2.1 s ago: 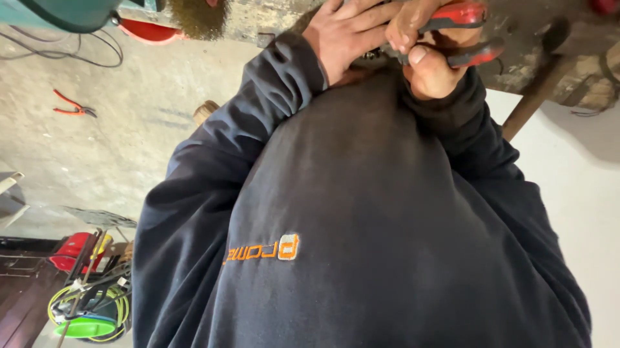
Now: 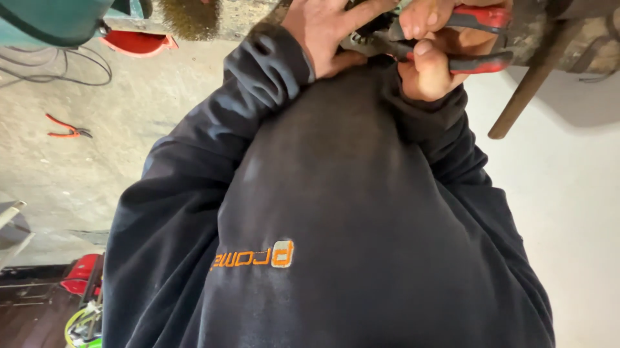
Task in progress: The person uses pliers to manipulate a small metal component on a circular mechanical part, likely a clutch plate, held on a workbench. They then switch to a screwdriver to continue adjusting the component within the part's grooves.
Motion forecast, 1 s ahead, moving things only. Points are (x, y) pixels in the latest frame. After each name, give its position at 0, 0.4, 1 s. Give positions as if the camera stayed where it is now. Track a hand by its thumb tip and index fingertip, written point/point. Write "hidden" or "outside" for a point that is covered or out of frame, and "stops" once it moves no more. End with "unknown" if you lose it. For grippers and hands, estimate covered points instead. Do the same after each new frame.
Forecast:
red and black handled pliers: (441, 43) (445, 47) (464, 35)
right hand: (421, 44)/(460, 2) (423, 48)/(460, 13) (449, 46)/(478, 10)

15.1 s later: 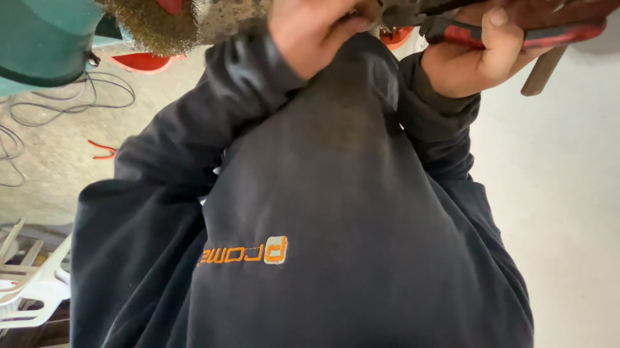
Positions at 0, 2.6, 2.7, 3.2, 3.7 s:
red and black handled pliers: (475, 24) (461, 47) (470, 40) (469, 18) (455, 29)
left hand: (358, 21)/(367, 11) (367, 36)/outside (368, 33)/outside (367, 29)/outside (369, 28)/outside
right hand: (496, 25)/(510, 10) (437, 36)/outside (438, 35)/outside (421, 11)/outside (420, 19)/outside

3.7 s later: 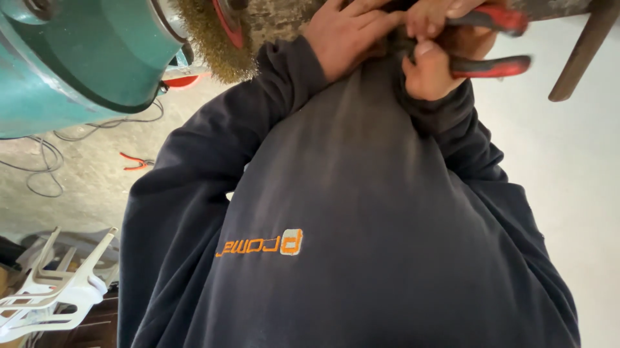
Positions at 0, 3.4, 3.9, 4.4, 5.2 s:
red and black handled pliers: (457, 43) (489, 34) (544, 15) (507, 25) (481, 71)
round slotted metal stator ring: hidden (388, 30) (377, 14) (384, 16) (398, 21)
left hand: (379, 46)/(397, 15) (378, 51)/(397, 12) (373, 39)/(378, 26) unknown
right hand: (424, 36)/outside (447, 47)/(477, 18) (568, 46)/(599, 12) (531, 21)/outside (529, 77)/(537, 39)

